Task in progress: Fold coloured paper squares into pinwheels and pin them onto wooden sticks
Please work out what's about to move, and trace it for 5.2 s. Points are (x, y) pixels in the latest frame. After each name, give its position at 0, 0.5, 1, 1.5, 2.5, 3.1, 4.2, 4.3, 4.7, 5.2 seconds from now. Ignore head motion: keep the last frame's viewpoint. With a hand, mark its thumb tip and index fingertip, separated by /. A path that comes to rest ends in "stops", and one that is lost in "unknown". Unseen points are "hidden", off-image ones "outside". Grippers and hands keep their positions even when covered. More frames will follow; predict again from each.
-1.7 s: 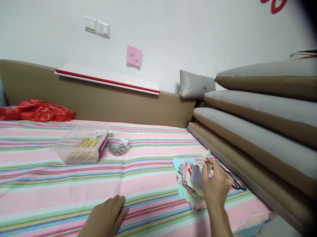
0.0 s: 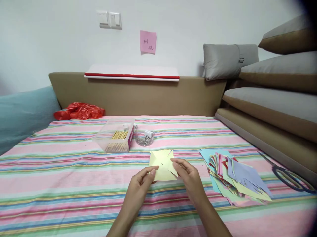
yellow pinwheel paper: (162, 165) (163, 166) (156, 164) (158, 163) (158, 167) (161, 170) (162, 181) (162, 177) (162, 167) (152, 165)
left hand: (156, 170)/(160, 168) (162, 187)/(165, 170) (158, 173)/(153, 172) (159, 173)/(157, 168) (159, 173)/(156, 170) (161, 175)/(158, 171) (161, 182)/(157, 165) (160, 178)/(149, 157) (159, 171)/(159, 170) (151, 166)/(152, 169)
right hand: (174, 162)/(171, 160) (173, 162)/(173, 159) (165, 173)/(164, 166) (164, 173)/(162, 175) (165, 169)/(169, 167) (165, 172)/(171, 165) (162, 179)/(167, 165) (163, 174)/(170, 163) (165, 164)/(172, 157) (171, 163)/(176, 153)

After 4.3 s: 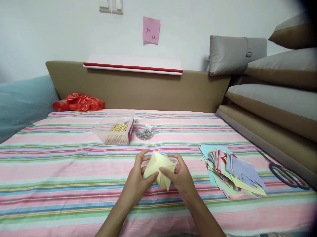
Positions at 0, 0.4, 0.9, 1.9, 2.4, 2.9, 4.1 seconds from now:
yellow pinwheel paper: (160, 169) (161, 160) (152, 158) (158, 158) (159, 157) (159, 158) (172, 157)
left hand: (159, 170)/(149, 150) (158, 163)/(158, 163) (151, 158)/(152, 161) (158, 163)/(157, 165) (158, 163)/(156, 163) (160, 165)/(157, 163) (160, 164)/(154, 152)
right hand: (162, 167)/(169, 156) (164, 157)/(172, 151) (170, 157)/(176, 147) (163, 162)/(162, 163) (162, 162)/(164, 162) (163, 161)/(167, 151) (173, 157)/(170, 152)

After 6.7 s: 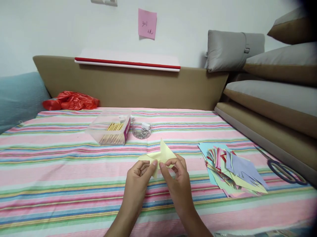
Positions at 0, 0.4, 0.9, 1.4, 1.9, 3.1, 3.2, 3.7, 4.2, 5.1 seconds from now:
yellow pinwheel paper: (158, 158) (159, 157) (160, 157) (159, 158) (163, 172) (166, 159) (164, 158) (156, 159) (152, 157) (161, 159)
left hand: (158, 161)/(155, 166) (161, 163)/(157, 163) (159, 162)/(155, 164) (159, 161)/(155, 163) (161, 171)/(156, 155) (167, 167)/(165, 164) (163, 163)/(162, 165) (154, 158)/(154, 164) (151, 156)/(150, 163) (160, 162)/(157, 168)
right hand: (163, 165)/(166, 168) (164, 163)/(165, 166) (162, 164)/(163, 168) (163, 164)/(166, 161) (165, 168)/(162, 169) (167, 158)/(163, 154) (165, 160)/(162, 155) (171, 159)/(169, 153) (160, 172)/(157, 172) (164, 164)/(164, 167)

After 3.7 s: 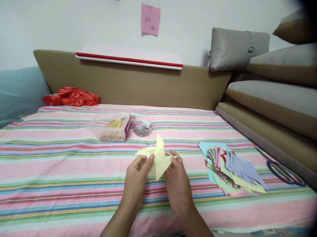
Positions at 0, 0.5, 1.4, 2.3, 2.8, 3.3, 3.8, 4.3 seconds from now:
yellow pinwheel paper: (157, 157) (152, 154) (161, 156) (164, 162) (162, 160) (153, 162) (141, 156) (140, 152)
left hand: (155, 155)/(155, 161) (151, 154)/(150, 161) (161, 159)/(158, 165) (164, 163)/(160, 170) (161, 162)/(156, 169) (147, 160)/(141, 172) (136, 155)/(132, 167) (135, 152)/(132, 163)
right hand: (172, 157)/(169, 151) (160, 169)/(157, 169) (164, 161)/(165, 164) (166, 162)/(163, 162) (163, 161)/(159, 159) (159, 131)/(157, 134) (137, 127)/(139, 125) (140, 129)/(140, 126)

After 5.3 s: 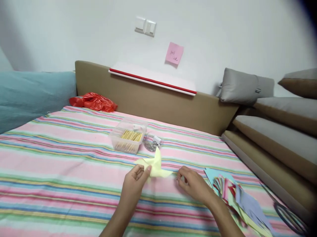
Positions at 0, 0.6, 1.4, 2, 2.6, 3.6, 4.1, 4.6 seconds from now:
yellow pinwheel paper: (154, 165) (166, 172) (169, 173) (175, 174) (176, 176) (183, 177) (183, 178) (185, 185)
small metal pin: (177, 178) (182, 177) (193, 177) (179, 184) (178, 186) (182, 186) hidden hidden
left hand: (152, 166)/(146, 176) (169, 175)/(162, 174) (168, 174)/(166, 176) (176, 179)/(174, 185) (178, 182)/(176, 189) (179, 186)/(182, 181) (180, 187)/(181, 184) (179, 190)/(182, 185)
right hand: (182, 177)/(180, 181) (189, 204)/(187, 185) (197, 181)/(191, 177) (184, 186)/(178, 186) (183, 187)/(179, 189) (186, 186)/(184, 190) (186, 185)/(191, 185) (188, 188)/(186, 190)

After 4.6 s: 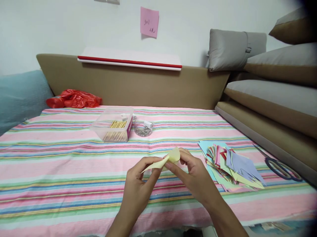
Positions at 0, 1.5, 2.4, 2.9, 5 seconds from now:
yellow pinwheel paper: (164, 160) (164, 179) (163, 160) (161, 153) (171, 144)
left hand: (160, 165)/(163, 161) (156, 179)/(163, 176) (159, 164)/(160, 165) (158, 157)/(157, 161) unknown
right hand: (167, 162)/(166, 164) (170, 171)/(168, 172) (163, 161)/(161, 164) (162, 153)/(159, 155) (173, 142)/(169, 140)

